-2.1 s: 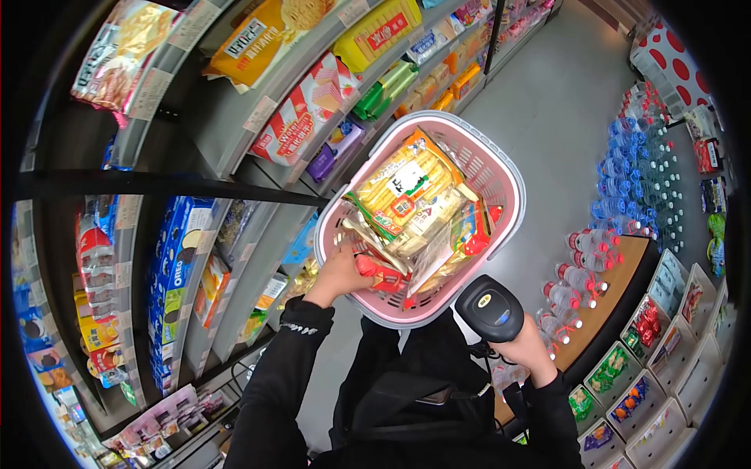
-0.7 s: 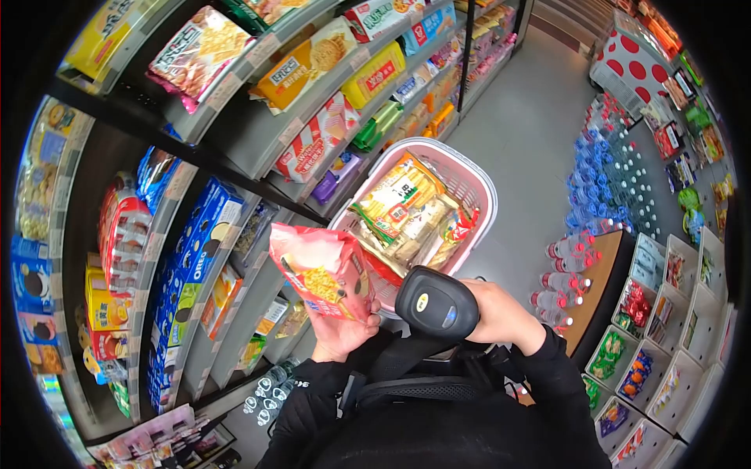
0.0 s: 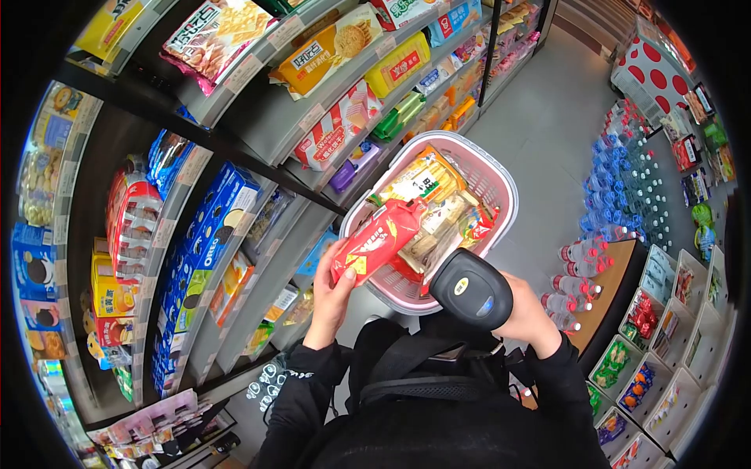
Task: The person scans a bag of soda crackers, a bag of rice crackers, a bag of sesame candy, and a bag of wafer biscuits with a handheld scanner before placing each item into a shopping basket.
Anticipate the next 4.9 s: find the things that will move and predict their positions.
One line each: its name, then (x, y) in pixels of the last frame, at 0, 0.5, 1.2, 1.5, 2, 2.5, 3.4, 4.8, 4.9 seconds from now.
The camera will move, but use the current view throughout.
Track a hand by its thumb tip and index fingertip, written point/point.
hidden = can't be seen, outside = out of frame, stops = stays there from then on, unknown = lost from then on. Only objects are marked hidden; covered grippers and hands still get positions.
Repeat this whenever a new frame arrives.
black handheld barcode scanner: (471, 290) (474, 287) (468, 308) (468, 307) (459, 314) (369, 386) (243, 415) (215, 362) (211, 357)
small red soda cracker pack: (377, 240) (385, 267) (399, 294) (399, 300) (383, 312) (309, 374) (254, 402) (209, 366) (204, 361)
left hand: (350, 269)/(346, 242) (373, 306)/(355, 271) (379, 334)/(390, 300) (382, 340)/(389, 305) (368, 350)/(371, 317) (304, 405)/(287, 388) (231, 414)/(247, 404) (198, 376)/(203, 369) (194, 371)/(198, 363)
right hand: (478, 318)/(473, 278) (472, 318)/(471, 284) (487, 325)/(483, 305) (492, 320)/(489, 302) (487, 321)/(479, 305) (393, 403)/(377, 383) (254, 427)/(235, 407) (223, 374)/(223, 366) (219, 370)/(220, 362)

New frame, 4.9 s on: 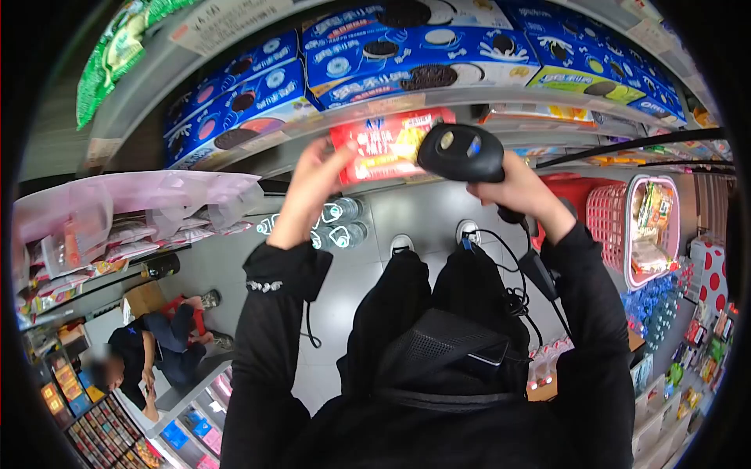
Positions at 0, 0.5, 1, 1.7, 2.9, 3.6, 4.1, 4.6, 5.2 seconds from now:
black handheld barcode scanner: (461, 154) (442, 118) (442, 121) (490, 211) (631, 360) (658, 332) (672, 310) (679, 309) (680, 301)
small red soda cracker pack: (387, 145) (379, 118) (378, 118) (398, 113) stops
left hand: (354, 146)/(351, 137) (354, 105)/(351, 96) (350, 102)/(349, 101) (328, 218)/(328, 199) (555, 320)/(555, 310) (610, 261)/(607, 255) (637, 229)/(635, 223) (649, 279)/(652, 251) (649, 267)/(653, 250)
right hand: (473, 191)/(471, 178) (445, 152)/(451, 140) (445, 153)/(453, 139) (501, 242)/(497, 205) (624, 381)/(631, 361) (652, 353)/(657, 336) (669, 329)/(672, 313) (677, 325)/(679, 310) (680, 318)/(680, 304)

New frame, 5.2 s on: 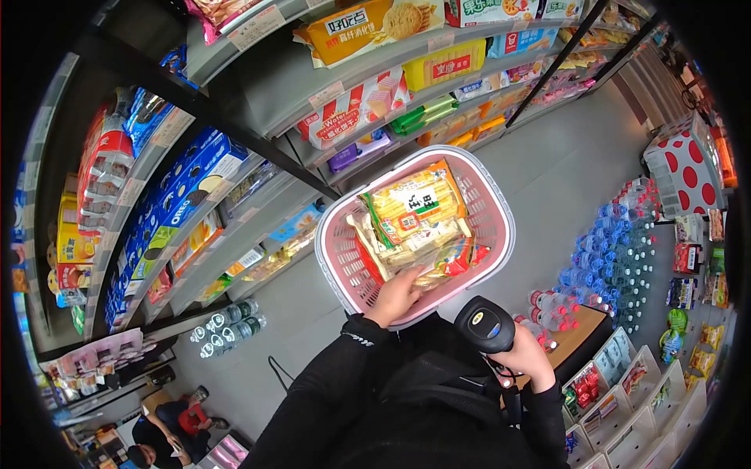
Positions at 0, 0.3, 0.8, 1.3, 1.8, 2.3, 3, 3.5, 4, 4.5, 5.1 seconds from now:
black handheld barcode scanner: (485, 325) (507, 326) (526, 322) (524, 322) (546, 341) (488, 385) (497, 337) (488, 347) (491, 346) (392, 376) (264, 375)
large red-edged rice cracker bag: (437, 258) (425, 239) (395, 243) (401, 248) (430, 255) (379, 251) (324, 278) (390, 276) (364, 282) (325, 309) (248, 353)
left hand: (419, 292)/(419, 266) (403, 274)/(398, 253) (350, 267)/(361, 247) (354, 272)/(376, 255) (390, 284)/(401, 259) (368, 278)/(391, 263) (342, 246)/(396, 201) (402, 251)/(456, 218) (373, 259)/(415, 241) (279, 306)/(296, 293) (228, 365)/(234, 346)
right hand: (490, 353)/(489, 328) (507, 354)/(510, 327) (521, 355)/(526, 320) (518, 357)/(523, 319) (522, 369)/(525, 322) (499, 402)/(480, 348) (502, 362)/(496, 331) (498, 374)/(489, 348) (490, 381)/(484, 336) (383, 412)/(379, 361) (268, 397)/(269, 377)

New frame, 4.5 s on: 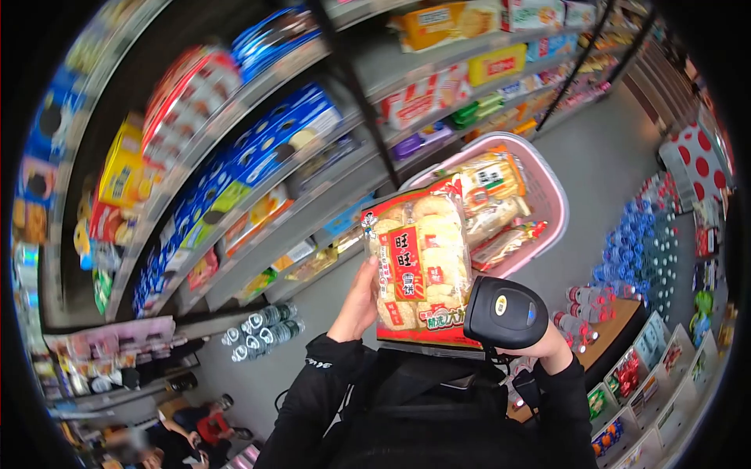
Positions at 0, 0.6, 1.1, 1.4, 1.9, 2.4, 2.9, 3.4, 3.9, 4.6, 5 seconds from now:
black handheld barcode scanner: (506, 313) (345, 346) (367, 318) (379, 301) (383, 293) (389, 301) (385, 314) (382, 323) (401, 354) (517, 284) (563, 258)
large red-edged rice cracker bag: (420, 265) (316, 332) (329, 295) (338, 275) (336, 207) (351, 181) (360, 171) stops
left hand: (375, 260)/(388, 252) (289, 346)/(294, 327) (306, 310)/(307, 293) (314, 289)/(315, 277) (302, 208)/(305, 203) (320, 173)/(315, 165) (337, 173)/(328, 161) (342, 239)/(336, 220) (340, 333)/(345, 322) (456, 287)/(460, 276) (512, 256)/(500, 241)
right hand: (496, 358)/(492, 300) (350, 371)/(349, 350) (371, 335)/(370, 328) (383, 318)/(378, 302) (389, 303)/(385, 288) (400, 309)/(393, 297) (401, 319)/(393, 310) (397, 332)/(391, 318) (410, 381)/(408, 351) (519, 312)/(520, 299) (563, 280)/(562, 272)

